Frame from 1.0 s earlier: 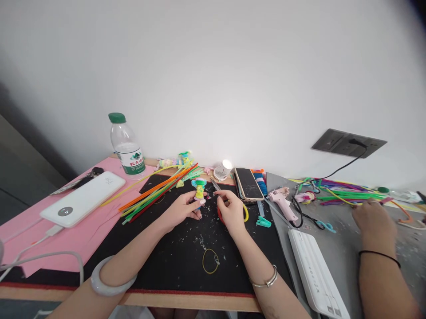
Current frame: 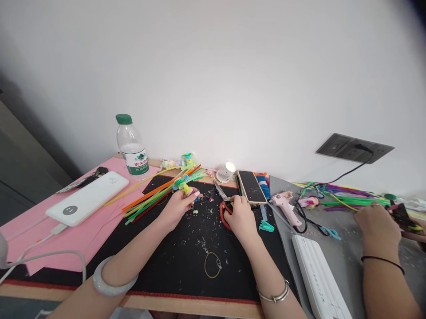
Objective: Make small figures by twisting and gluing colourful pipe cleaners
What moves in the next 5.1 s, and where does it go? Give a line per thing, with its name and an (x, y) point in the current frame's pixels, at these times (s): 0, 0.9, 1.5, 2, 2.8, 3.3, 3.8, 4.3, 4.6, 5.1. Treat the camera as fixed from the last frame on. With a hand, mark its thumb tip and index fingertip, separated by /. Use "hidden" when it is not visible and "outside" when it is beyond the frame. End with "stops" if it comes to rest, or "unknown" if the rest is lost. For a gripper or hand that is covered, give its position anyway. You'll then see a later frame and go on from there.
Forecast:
multicoloured pipe cleaner figure: (186, 189) (192, 189) (209, 195) (204, 203) (191, 191) (189, 192) stops
scissors with red and yellow handles: (226, 202) (220, 195) (231, 193) (224, 197) (225, 200) (216, 207) (218, 209) (218, 209) (221, 200) (214, 207)
left hand: (199, 192)/(197, 191) (202, 193)/(203, 191) (217, 216)/(217, 219) (209, 207)/(213, 203) (196, 190)/(195, 185) (196, 191)/(197, 186) (195, 192)/(197, 188) stops
right hand: (230, 209)/(231, 201) (218, 203)/(225, 210) (222, 198)/(225, 198) (215, 205)/(219, 204) (219, 204)/(228, 206) (211, 213)/(224, 215) (220, 213)/(226, 218) (217, 212)/(224, 219) (215, 208)/(224, 209) (210, 213)/(222, 215)

